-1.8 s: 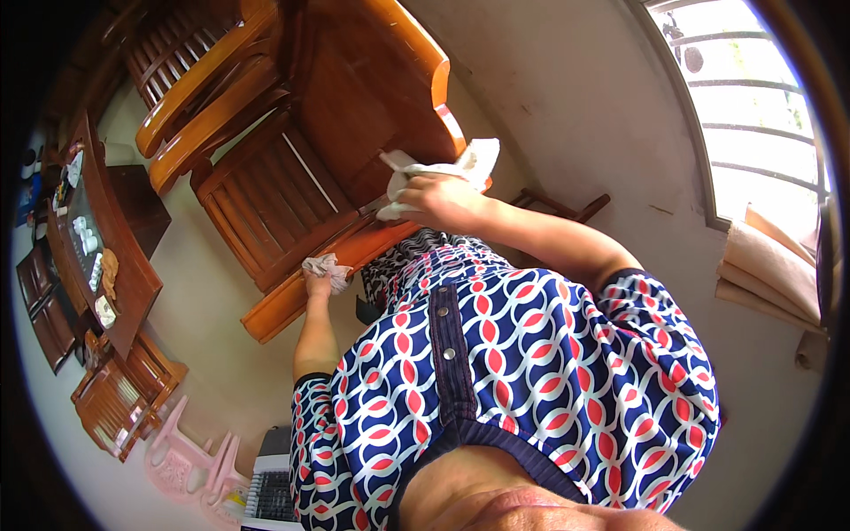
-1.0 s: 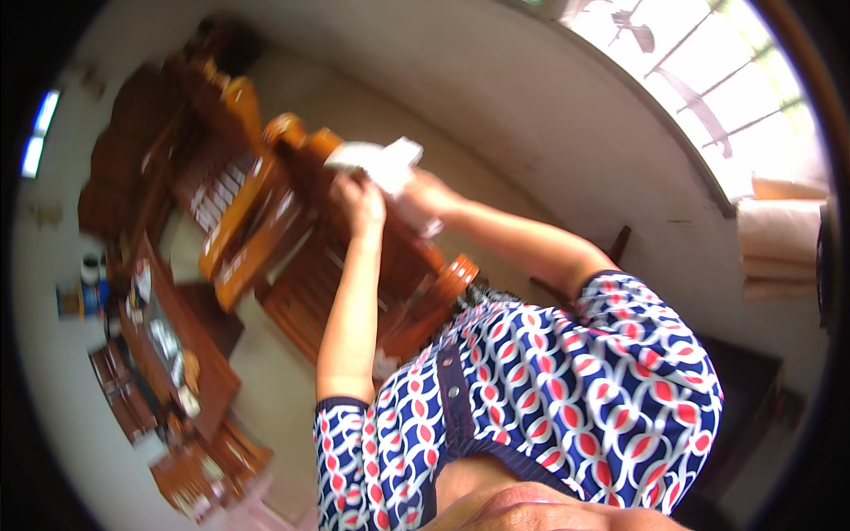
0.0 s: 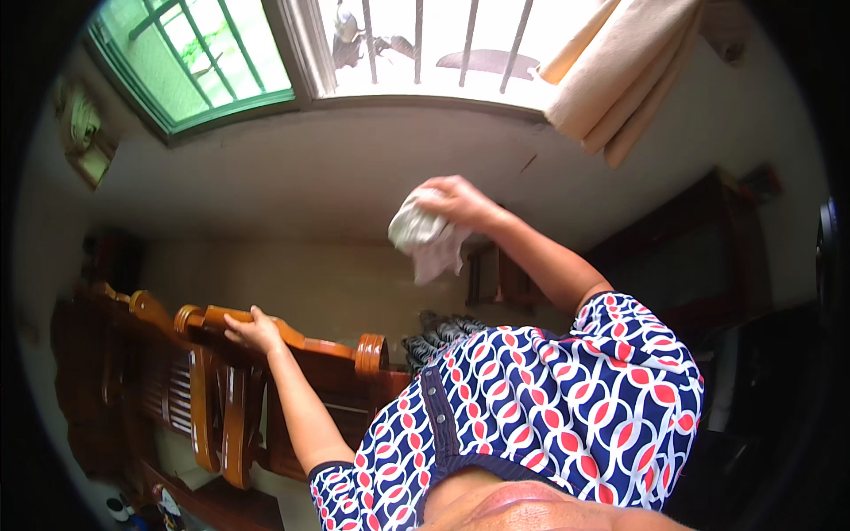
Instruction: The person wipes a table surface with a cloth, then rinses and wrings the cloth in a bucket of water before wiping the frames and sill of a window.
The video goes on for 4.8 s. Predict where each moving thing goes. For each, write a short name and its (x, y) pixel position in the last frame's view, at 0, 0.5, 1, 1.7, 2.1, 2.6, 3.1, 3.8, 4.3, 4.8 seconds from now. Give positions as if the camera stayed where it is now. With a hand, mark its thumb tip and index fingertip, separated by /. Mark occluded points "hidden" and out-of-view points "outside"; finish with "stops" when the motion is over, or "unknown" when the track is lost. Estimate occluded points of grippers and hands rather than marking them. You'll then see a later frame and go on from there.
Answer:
large white cleaning cloth: (425, 235) (530, 106) (501, 90) (493, 108) (518, 102) (499, 91) (449, 95) (464, 106) (404, 32) outside
beige knotted curtain: (618, 73) (579, 15) (578, 20) (519, 1) (530, 4) (520, 7) (474, 3) (504, 6) (674, 152) (674, 152)
sliding window screen panel: (425, 46) (425, 46) (425, 46) (287, 105) (282, 121) (244, 148) (210, 122) (169, 173) (122, 188) (134, 190)
left hand: (254, 305)/(226, 313) (278, 424)/(258, 432) (226, 243)/(196, 250) (220, 209)/(192, 215) (216, 227)/(191, 233) (156, 273)/(141, 289) (388, 117)/(387, 93) (306, 146)/(306, 145) (256, 174)/(253, 170) (249, 193)/(243, 177)
right hand: (420, 202)/(416, 196) (566, 71)/(586, 48) (529, 55)/(531, 32) (506, 72)/(507, 54) (534, 68)/(538, 49) (512, 63)/(511, 53) (463, 86)/(458, 68) (476, 90)/(470, 76) (420, 18)/(415, 3) outside

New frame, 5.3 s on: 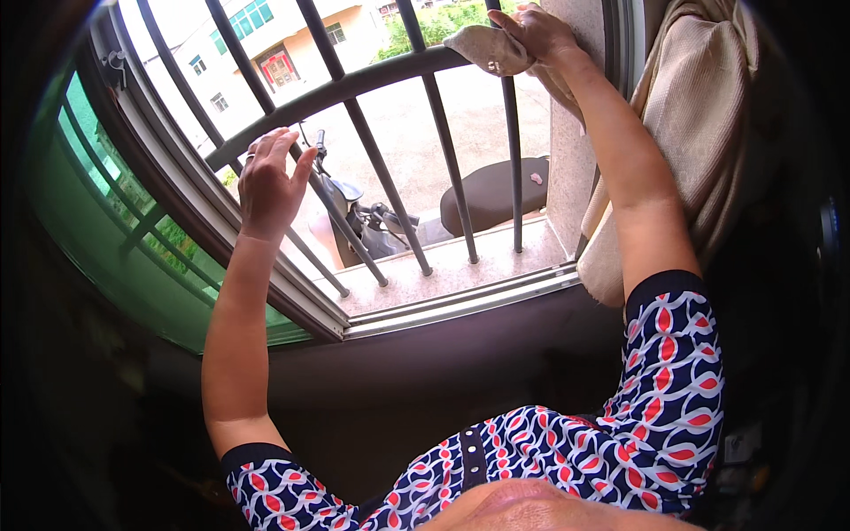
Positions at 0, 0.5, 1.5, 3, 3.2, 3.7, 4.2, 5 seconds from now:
large white cleaning cloth: (494, 50) (498, 60) (403, 135) (299, 149) (300, 143) (325, 130) (337, 71) (305, 82)
left hand: (311, 145)/(293, 130) (312, 88)/(299, 97) (295, 125)/(290, 133) (263, 124)/(261, 114) (252, 123)/(250, 112) (290, 89)/(267, 83) (337, 35)/(330, 44) (291, 61)/(283, 56)
right hand: (490, 27)/(516, 23) (497, 60)/(496, 35) (368, 93)/(379, 82) (281, 129)/(274, 113) (284, 141)/(272, 126) (283, 110)/(284, 101) outside (385, 8)/(420, 23)

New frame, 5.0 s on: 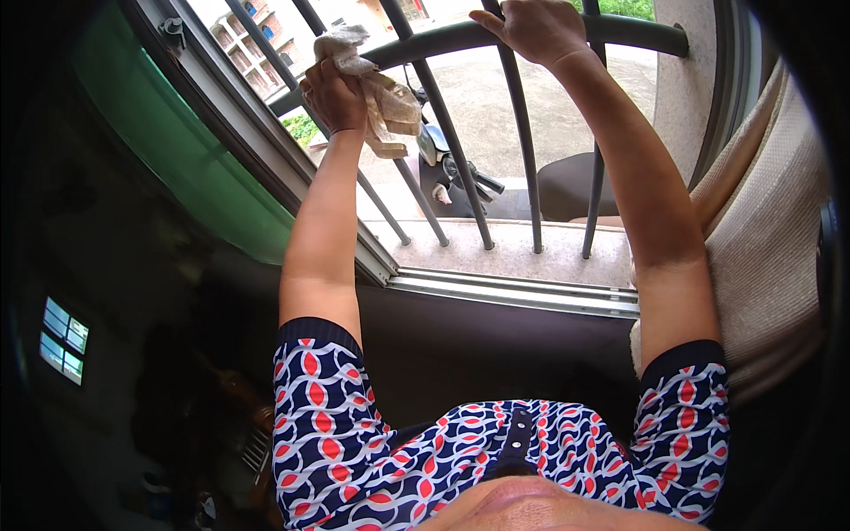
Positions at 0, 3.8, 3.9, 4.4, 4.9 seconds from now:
large white cleaning cloth: (372, 90) (455, 262) (474, 220) (492, 162) (497, 267)
left hand: (354, 63)/(343, 55) (462, 249)/(454, 242) (480, 203)/(467, 197) (477, 127)/(459, 119) (499, 266)/(493, 258)
right hand: (476, 17)/(525, 42) (532, 52)/(561, 63) (543, 43)/(572, 58) (512, 71)/(536, 84) (525, 68)/(550, 87)

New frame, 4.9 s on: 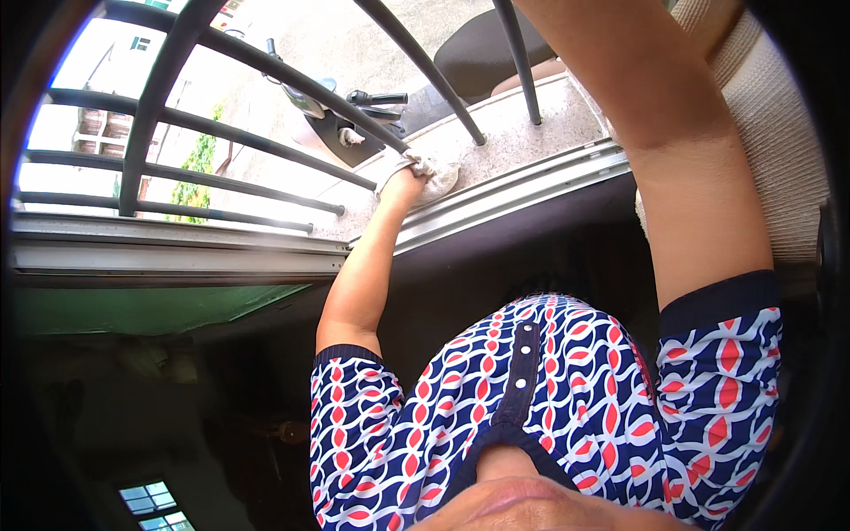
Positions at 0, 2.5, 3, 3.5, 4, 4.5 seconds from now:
large white cleaning cloth: (428, 175) (523, 113) (379, 138) hidden outside (462, 55)
left hand: (429, 175)/(418, 166) (530, 116)/(521, 108) (473, 186)/(467, 132) (365, 206)/(354, 190) (350, 207)/(341, 191) (362, 196)/(352, 180)

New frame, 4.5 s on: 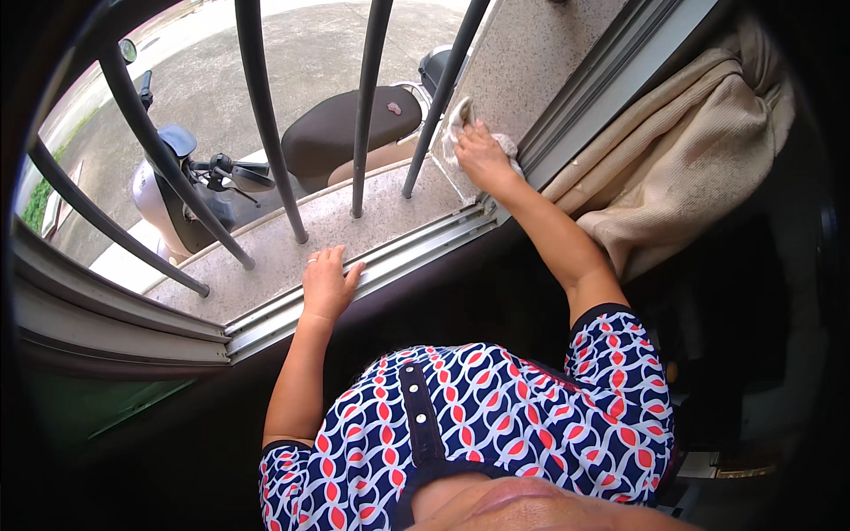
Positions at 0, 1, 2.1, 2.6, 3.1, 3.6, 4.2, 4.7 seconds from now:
large white cleaning cloth: (473, 139) (408, 192) (373, 222) (420, 176) (343, 226) (380, 195) (330, 232) (359, 191)
right hand: (469, 152)/(462, 139) (413, 194)/(404, 169) (369, 223)/(360, 215) (407, 189)/(403, 181) (348, 239)/(333, 238) (371, 196)/(359, 188) (333, 251)/(315, 248) (341, 187)/(333, 174)

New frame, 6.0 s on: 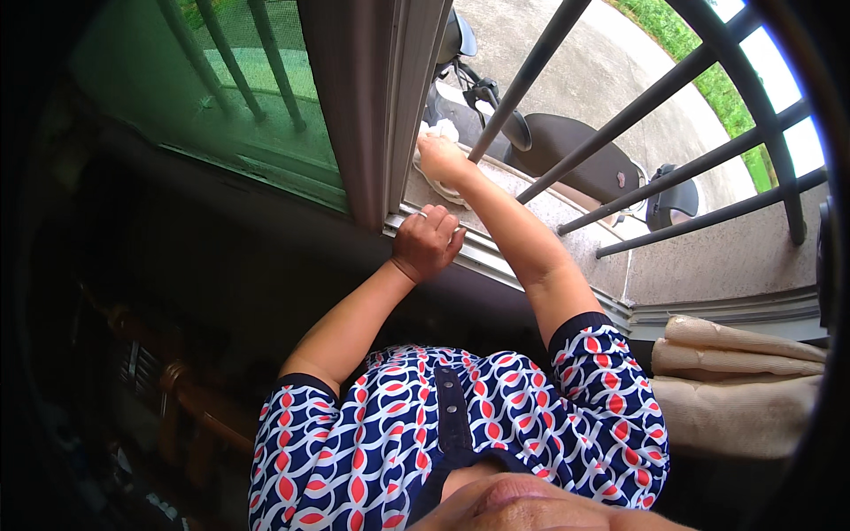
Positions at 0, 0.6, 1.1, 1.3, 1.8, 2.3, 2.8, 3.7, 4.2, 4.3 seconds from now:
large white cleaning cloth: (438, 159) (463, 197) (554, 212) (547, 199) (506, 192) (520, 222) (455, 214) (522, 188) (645, 129) (670, 118)
left hand: (461, 229)/(451, 224) (463, 224)/(450, 209) (409, 219)/(396, 215) (377, 219)/(368, 218) (345, 207)/(346, 205) (383, 222)/(376, 222) (361, 205)/(356, 205) (322, 195)/(317, 197) (359, 206)/(352, 207) (360, 210)/(353, 210)
right hand: (429, 152)/(427, 145) (425, 230)/(422, 215) (534, 231)/(539, 214) (534, 221)/(542, 206) (460, 212)/(465, 197) (463, 236)/(466, 224) (435, 256)/(433, 236) (535, 181)/(538, 166) unknown

